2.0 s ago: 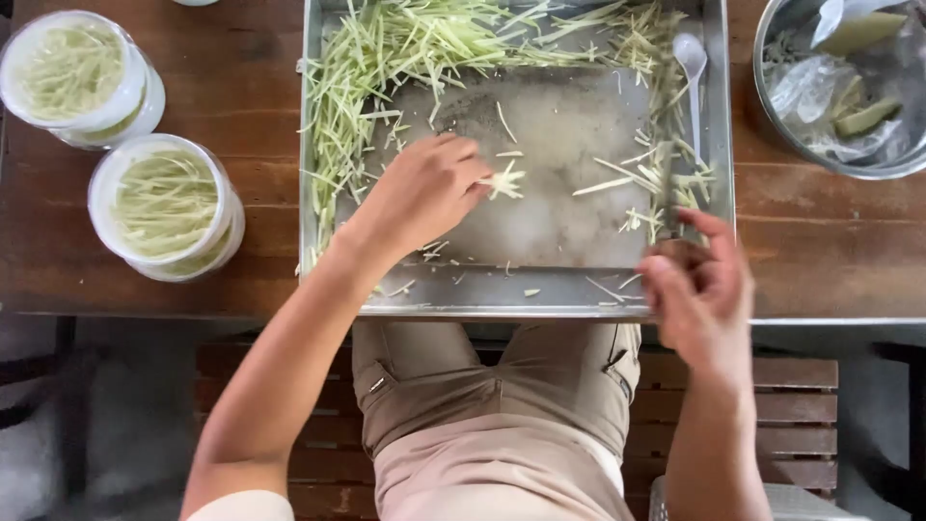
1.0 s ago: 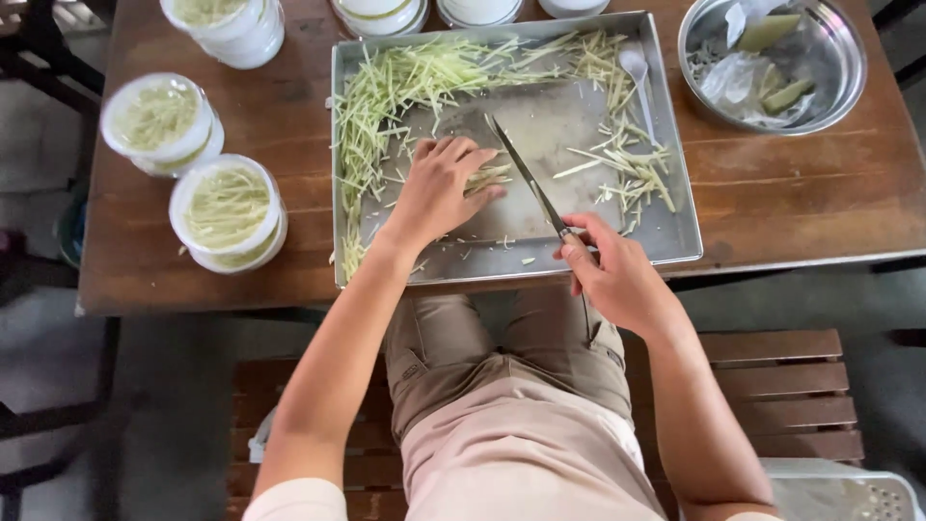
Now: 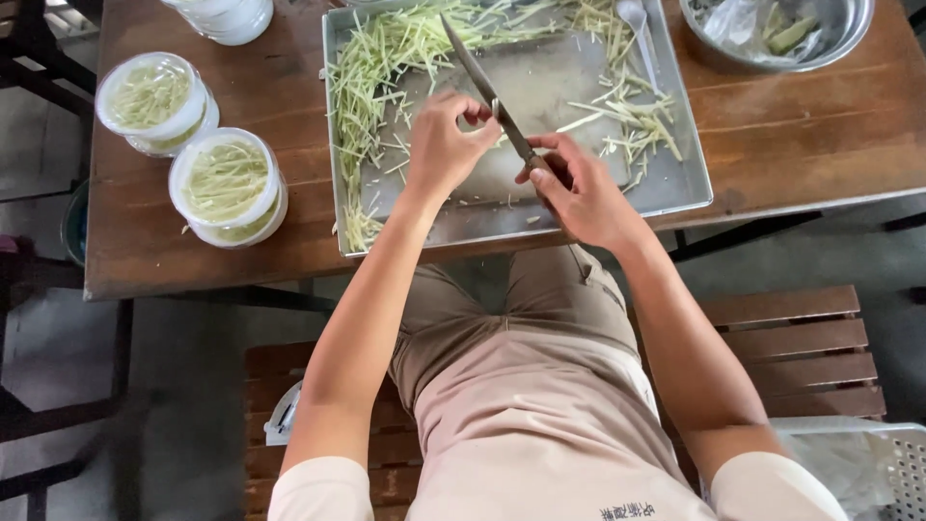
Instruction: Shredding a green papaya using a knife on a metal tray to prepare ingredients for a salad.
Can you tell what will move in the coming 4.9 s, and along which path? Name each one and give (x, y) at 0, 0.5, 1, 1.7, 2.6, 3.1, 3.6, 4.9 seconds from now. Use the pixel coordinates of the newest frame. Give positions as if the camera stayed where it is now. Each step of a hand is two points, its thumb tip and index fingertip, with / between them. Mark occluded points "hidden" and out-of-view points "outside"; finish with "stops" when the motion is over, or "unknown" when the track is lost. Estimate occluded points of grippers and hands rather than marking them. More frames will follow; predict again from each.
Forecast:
wooden-handled knife: (512, 130) (551, 148) (572, 136) (559, 163) (566, 177) (557, 203) (555, 203) (554, 196)
small bundle of green papaya strips: (472, 122) (476, 143) (482, 136) (483, 133) (483, 136) (475, 134) (468, 136) (478, 138)
left hand: (497, 122)/(484, 134) (485, 138)/(472, 108) (449, 116)/(457, 90) (492, 135)/(489, 101) (496, 135)/(501, 121) (476, 158)/(465, 107) (426, 145)/(435, 114) (487, 149)/(488, 124)
right hand: (535, 171)/(523, 145) (570, 183)/(563, 161) (608, 172)/(598, 145) (587, 210)/(583, 170) (597, 240)/(598, 195) (584, 276)/(581, 224) (587, 273)/(589, 222) (581, 265)/(581, 216)

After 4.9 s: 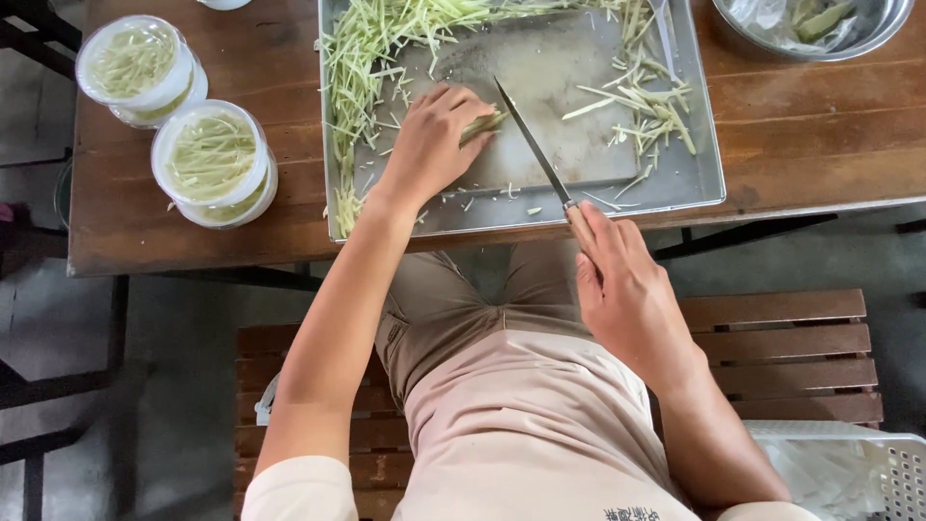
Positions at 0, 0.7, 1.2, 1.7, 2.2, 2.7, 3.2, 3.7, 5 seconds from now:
wooden-handled knife: (557, 185) (552, 193) (533, 189) (551, 204) (538, 193) (550, 209) (552, 208) (542, 198) (549, 216)
left hand: (487, 138)/(489, 112) (487, 125)/(492, 125) (485, 119)/(495, 107) stops
right hand: (585, 258)/(585, 206) (580, 268)/(572, 208) (557, 271)/(544, 209) (581, 282)/(566, 220) (567, 268)/(553, 219) (579, 281)/(565, 234) (584, 282)/(575, 241) (570, 266)/(569, 235) (580, 285)/(575, 258)

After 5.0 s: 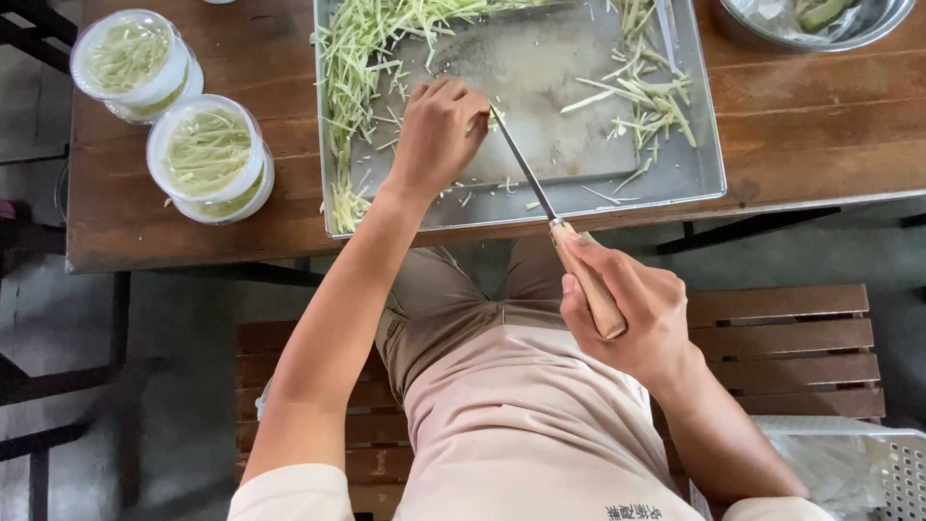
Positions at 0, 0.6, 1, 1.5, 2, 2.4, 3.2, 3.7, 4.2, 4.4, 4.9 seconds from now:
wooden-handled knife: (547, 208) (549, 213) (543, 203) (554, 208) (547, 206) (536, 191) (540, 201) (537, 194) (558, 218) (549, 207) (533, 188)
right hand: (578, 278)/(573, 250) (581, 281)/(574, 254) (574, 268)/(569, 243) (593, 278)/(585, 251) (578, 271)/(572, 246) (566, 254)/(557, 226) (574, 265)/(561, 233) (571, 257)/(558, 226) (596, 283)/(586, 252) (588, 276)/(582, 248) (561, 257)/(555, 226)

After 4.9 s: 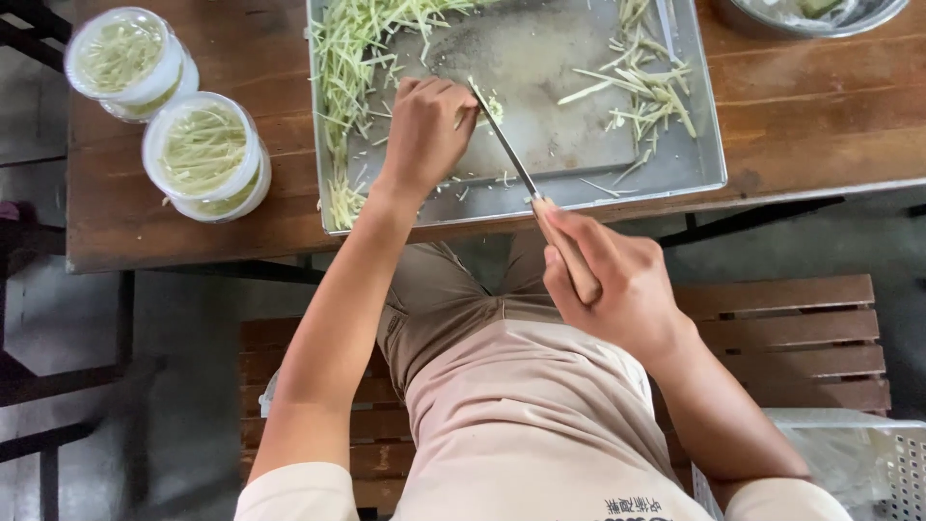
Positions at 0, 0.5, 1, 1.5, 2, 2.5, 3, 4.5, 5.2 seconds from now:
wooden-handled knife: (528, 182) (545, 195) (527, 187) (538, 201) (531, 203) (544, 204) (521, 184) (527, 196) (535, 199)
right hand: (558, 251)/(551, 220) (585, 263)/(577, 233) (556, 257)/(548, 219) (578, 269)/(566, 236) (566, 277)/(555, 239) (588, 272)/(576, 237) (551, 252)/(539, 211) (565, 262)/(555, 228) (571, 262)/(562, 228)

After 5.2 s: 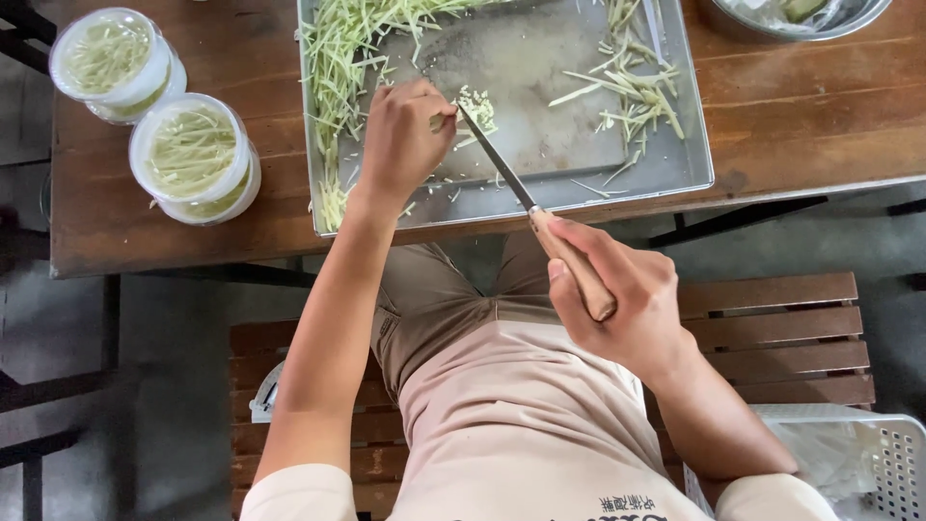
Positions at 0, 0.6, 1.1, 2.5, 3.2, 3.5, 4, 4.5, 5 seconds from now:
wooden-handled knife: (527, 200) (508, 182) (523, 199) (514, 196) (528, 199) (518, 193) (508, 198) (512, 192) (518, 208)
right hand: (563, 262)/(554, 228) (540, 245)/(534, 213) (565, 263)/(552, 230) (555, 261)/(540, 228) (573, 265)/(563, 237) (564, 257)/(551, 227) (547, 264)/(528, 224) (552, 257)/(540, 227) (559, 271)/(542, 239)

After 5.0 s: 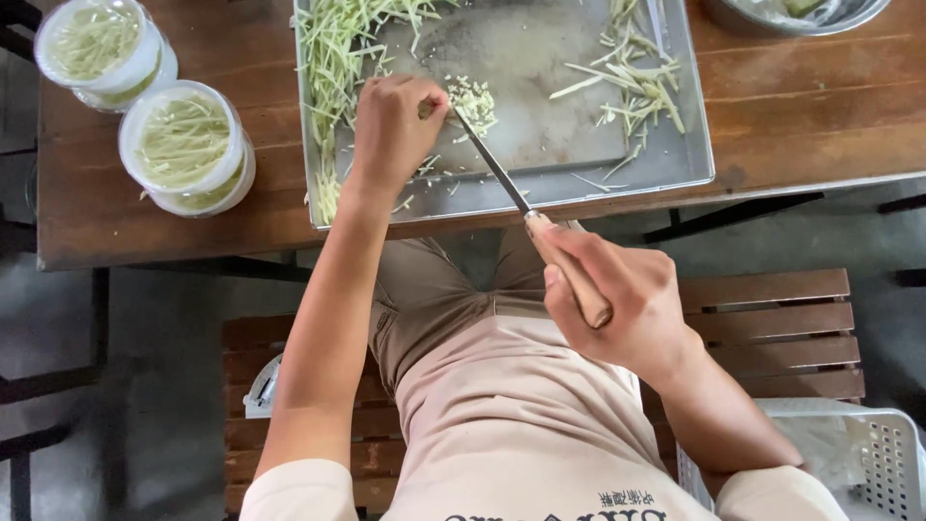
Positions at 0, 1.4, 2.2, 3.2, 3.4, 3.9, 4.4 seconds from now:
wooden-handled knife: (521, 203) (510, 191) (513, 192) (507, 193) (503, 189) (505, 204) (507, 191)
right hand: (562, 266)/(546, 234) (551, 257)/(541, 229) (555, 258)/(544, 229) (551, 259)/(530, 224) (543, 256)/(532, 227) (546, 267)/(522, 231) (549, 258)/(538, 229)

